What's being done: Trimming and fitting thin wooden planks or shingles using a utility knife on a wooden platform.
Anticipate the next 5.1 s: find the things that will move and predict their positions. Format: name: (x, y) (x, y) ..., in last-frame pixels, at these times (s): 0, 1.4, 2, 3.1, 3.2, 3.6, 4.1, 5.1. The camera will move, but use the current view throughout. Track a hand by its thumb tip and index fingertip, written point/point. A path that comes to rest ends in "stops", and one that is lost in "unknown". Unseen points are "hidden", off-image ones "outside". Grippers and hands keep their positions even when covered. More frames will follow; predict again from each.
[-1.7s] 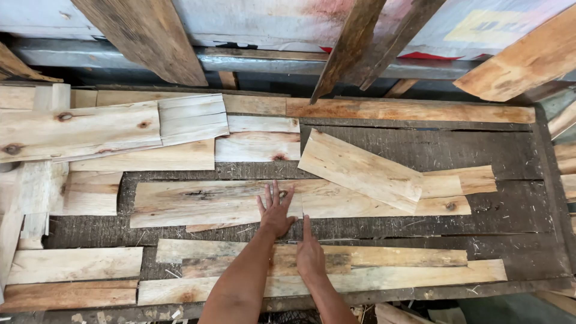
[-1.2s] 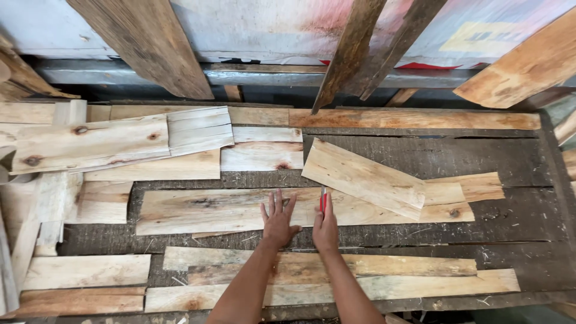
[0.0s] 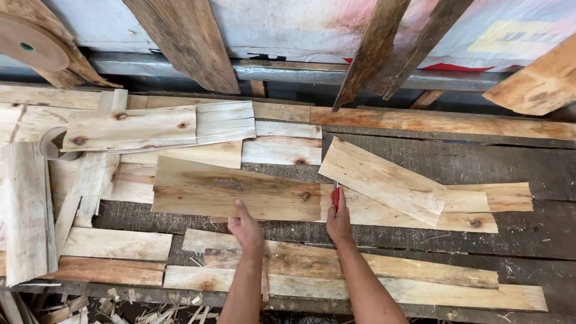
red utility knife: (336, 195) (406, 226) (414, 229) (266, 169) (272, 169) (339, 203) (379, 224) (333, 183)
veneer sheet with dark streak and knot: (237, 191) (368, 180) (374, 185) (204, 129) (202, 128) (211, 133) stops
split veneer sheet with corner knot: (409, 214) (409, 214) (409, 214) (409, 214) (409, 214) (409, 214) (404, 208) (358, 231)
short plain pale veneer sheet: (383, 180) (390, 171) (393, 174) (214, 110) (212, 107) (230, 111) stops
narrow veneer strip with large knot: (267, 205) (267, 205) (267, 205) (267, 205) (267, 205) (267, 205) (267, 205) (291, 198)
narrow veneer strip with small knot: (502, 197) (502, 197) (502, 197) (502, 197) (502, 197) (502, 197) (502, 197) (454, 197)
left hand: (241, 200)/(248, 209) (352, 184)/(350, 189) (354, 185)/(354, 189) (197, 151)/(193, 146) (202, 154)/(198, 154) (291, 193)/(291, 190) (327, 208)/(323, 208) (279, 219)/(276, 217)
right hand: (334, 206)/(342, 185) (417, 209)/(418, 216) (424, 216)/(422, 218) (264, 152)/(263, 153) (265, 161)/(266, 159) (331, 197)/(330, 198) (367, 221)/(367, 221) (334, 190)/(340, 183)

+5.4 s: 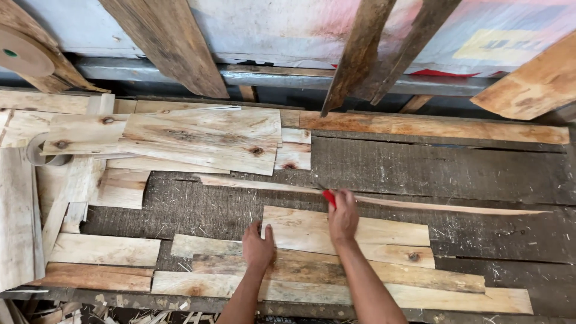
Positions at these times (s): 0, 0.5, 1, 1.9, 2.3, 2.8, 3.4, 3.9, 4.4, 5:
red utility knife: (328, 195) (361, 229) (374, 231) (350, 211) (339, 201) (333, 194) (330, 195) (331, 205) (331, 215) (332, 198)
narrow veneer strip with large knot: (275, 186) (279, 204) (282, 205) (244, 197) stops
narrow veneer strip with small knot: (450, 208) (444, 227) (447, 228) (408, 199) (413, 200) (412, 201) (412, 202) (409, 200) (413, 199) (413, 199)
left hand: (268, 225)/(259, 222) (309, 227)/(303, 218) (327, 228)/(332, 194) (320, 214)/(324, 196) (318, 212)/(324, 198) (315, 210)/(318, 193) stops
right hand: (329, 198)/(333, 194) (355, 231)/(355, 227) (363, 232)/(363, 227) (343, 216)/(343, 214) (337, 210)/(345, 192) (331, 206)/(339, 187) (331, 211)/(337, 189) (330, 220)/(334, 198) (333, 232)/(337, 210) (331, 209)/(338, 188)

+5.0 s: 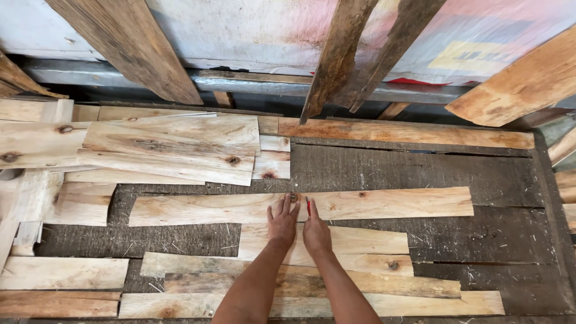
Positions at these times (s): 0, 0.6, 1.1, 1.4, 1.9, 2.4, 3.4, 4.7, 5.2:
red utility knife: (309, 207) (307, 203) (307, 203) (307, 204) (308, 215) (309, 231) (313, 190) (299, 225) (301, 231)
narrow veneer strip with large knot: (215, 209) (215, 209) (215, 209) (216, 209) (216, 207) (214, 210) (216, 210) (191, 218) (195, 217)
narrow veneer strip with small knot: (389, 202) (388, 203) (388, 204) (389, 203) (388, 202) (387, 204) (384, 203) (376, 220) (376, 220)
left hand: (292, 220)/(298, 201) (291, 220)/(298, 200) (291, 220)/(298, 201) (291, 221)/(298, 201) (292, 222)/(298, 201) (289, 221)/(297, 201) (291, 206)/(275, 194) (253, 232)/(240, 230) (255, 227)/(242, 228)
right hand: (308, 219)/(315, 197) (307, 216)/(312, 194) (306, 215)/(312, 195) (305, 218)/(312, 196) (308, 235)/(313, 212) (310, 250)/(314, 226) (310, 200)/(320, 192) (296, 235)/(304, 228) (299, 240)/(307, 235)

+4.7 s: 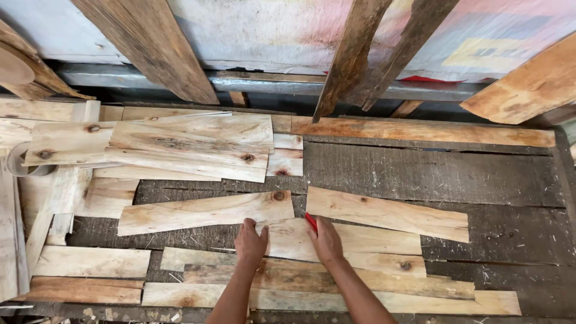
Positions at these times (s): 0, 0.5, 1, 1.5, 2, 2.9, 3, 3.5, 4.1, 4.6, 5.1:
red utility knife: (311, 221) (313, 226) (308, 227) (307, 216) (319, 216) (374, 161) (377, 160) (353, 215) (346, 221) stops
split veneer sheet with corner knot: (345, 247) (349, 248) (346, 253) (351, 259) (372, 258) (428, 185) (424, 183) stops
left hand: (266, 227)/(253, 224) (268, 221)/(255, 222) (268, 227)/(263, 227) (260, 224)/(255, 214) (255, 225)/(239, 217) (333, 213)/(329, 200) (334, 213)/(330, 199) (332, 210)/(340, 198) stops
right hand: (308, 229)/(316, 223) (310, 235)/(318, 230) (308, 236)/(317, 221) (305, 226)/(312, 222) (316, 227)/(324, 220) (372, 169)/(378, 165) (375, 167)/(383, 163) (355, 226)/(355, 217) (349, 232)/(351, 222) stops

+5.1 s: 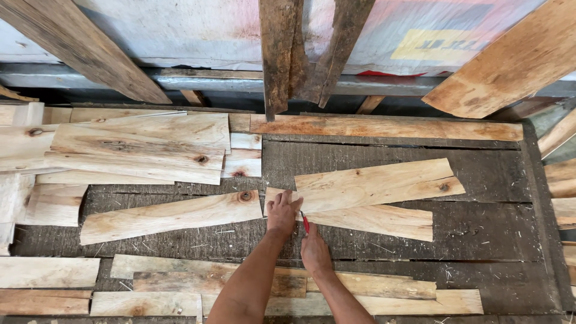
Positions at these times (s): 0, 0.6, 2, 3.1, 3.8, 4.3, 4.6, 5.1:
red utility knife: (305, 223) (304, 223) (313, 203) (322, 201) (264, 223) hidden hidden hidden
veneer sheet with dark streak and knot: (135, 154) (135, 154) (135, 154) (135, 154) (135, 154) (133, 158) (136, 166) (149, 239)
split veneer sheet with corner knot: (378, 185) (378, 185) (379, 189) (379, 203) (329, 248) (322, 241) stops
left hand: (293, 215)/(301, 199) (292, 214)/(301, 198) (292, 216)/(290, 212) (294, 207)/(298, 204) (229, 220)/(226, 215) (188, 194)/(189, 190) (181, 182)/(182, 176) (180, 176)/(180, 169)
right hand: (306, 237)/(311, 226) (302, 238)/(310, 226) (313, 212)/(314, 205) (322, 211)/(323, 201) (262, 231)/(263, 220) (216, 170)/(225, 167) (222, 180)/(223, 184) (221, 167)/(229, 162)

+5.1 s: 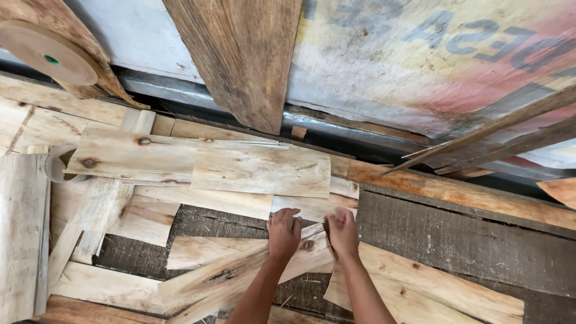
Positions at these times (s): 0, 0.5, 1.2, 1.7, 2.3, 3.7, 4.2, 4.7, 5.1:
short plain pale veneer sheet: (261, 170) (262, 171) (359, 216) (428, 225) (422, 223) (423, 221) (425, 220) (427, 220) (430, 220)
left hand: (298, 220)/(298, 212) (293, 214)/(291, 210) (330, 232)/(333, 235) (382, 241)/(369, 235) (374, 249)/(362, 228) (376, 249)/(365, 227) stops
right hand: (330, 214)/(336, 209) (332, 195)/(330, 195) (422, 253)/(421, 252) (429, 248)/(427, 246) (427, 244)/(425, 244) (433, 242)/(437, 243) (430, 245)/(432, 243) (428, 247)/(431, 243) (438, 236)/(453, 225)

